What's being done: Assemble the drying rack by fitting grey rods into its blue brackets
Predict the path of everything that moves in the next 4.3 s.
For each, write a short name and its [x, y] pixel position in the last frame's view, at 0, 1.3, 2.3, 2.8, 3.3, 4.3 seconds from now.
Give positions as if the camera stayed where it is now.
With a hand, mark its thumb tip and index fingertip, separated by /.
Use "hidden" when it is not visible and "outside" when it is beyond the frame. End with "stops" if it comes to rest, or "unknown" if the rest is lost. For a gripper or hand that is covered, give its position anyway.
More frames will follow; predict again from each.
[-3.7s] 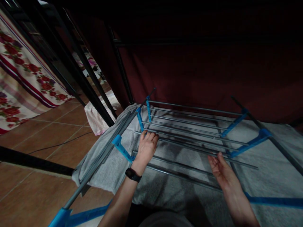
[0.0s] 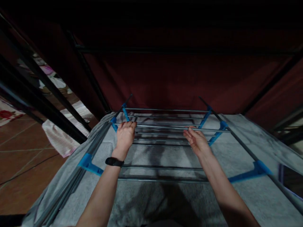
left hand: [132, 129]/[136, 126] [149, 127]/[150, 122] [150, 126]/[153, 122] [149, 127]/[153, 123] stops

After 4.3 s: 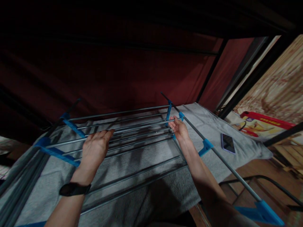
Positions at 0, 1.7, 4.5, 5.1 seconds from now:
left hand: [106, 138]/[113, 131] [114, 135]/[116, 132] [115, 135]/[114, 136] [80, 132]/[71, 125]
right hand: [174, 118]/[176, 118] [178, 125]/[179, 120] [179, 122]/[180, 122] [179, 121]/[179, 122]

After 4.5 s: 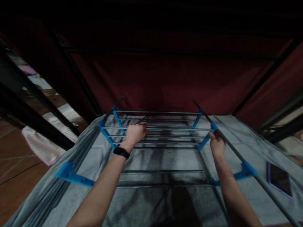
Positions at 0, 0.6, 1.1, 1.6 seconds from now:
left hand: [147, 130]/[145, 131] [126, 121]/[121, 114] [102, 126]/[101, 128] [100, 128]/[100, 127]

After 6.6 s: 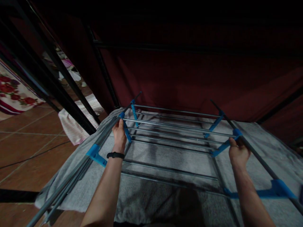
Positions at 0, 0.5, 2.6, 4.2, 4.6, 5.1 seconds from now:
left hand: [122, 119]/[124, 117] [122, 118]/[125, 120] [122, 119]/[125, 120] [127, 127]/[127, 125] stops

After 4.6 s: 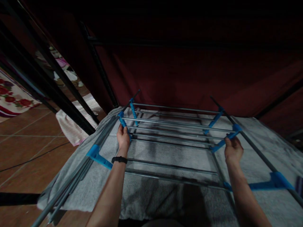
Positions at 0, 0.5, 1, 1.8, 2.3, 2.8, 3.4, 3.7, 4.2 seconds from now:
right hand: [226, 139]/[227, 136] [226, 139]/[225, 135] [224, 142]/[222, 138] [219, 145]/[219, 141] [208, 165]/[213, 156] [184, 216]/[173, 203] outside/[168, 200] [167, 226]/[168, 200] [166, 220]/[166, 199]

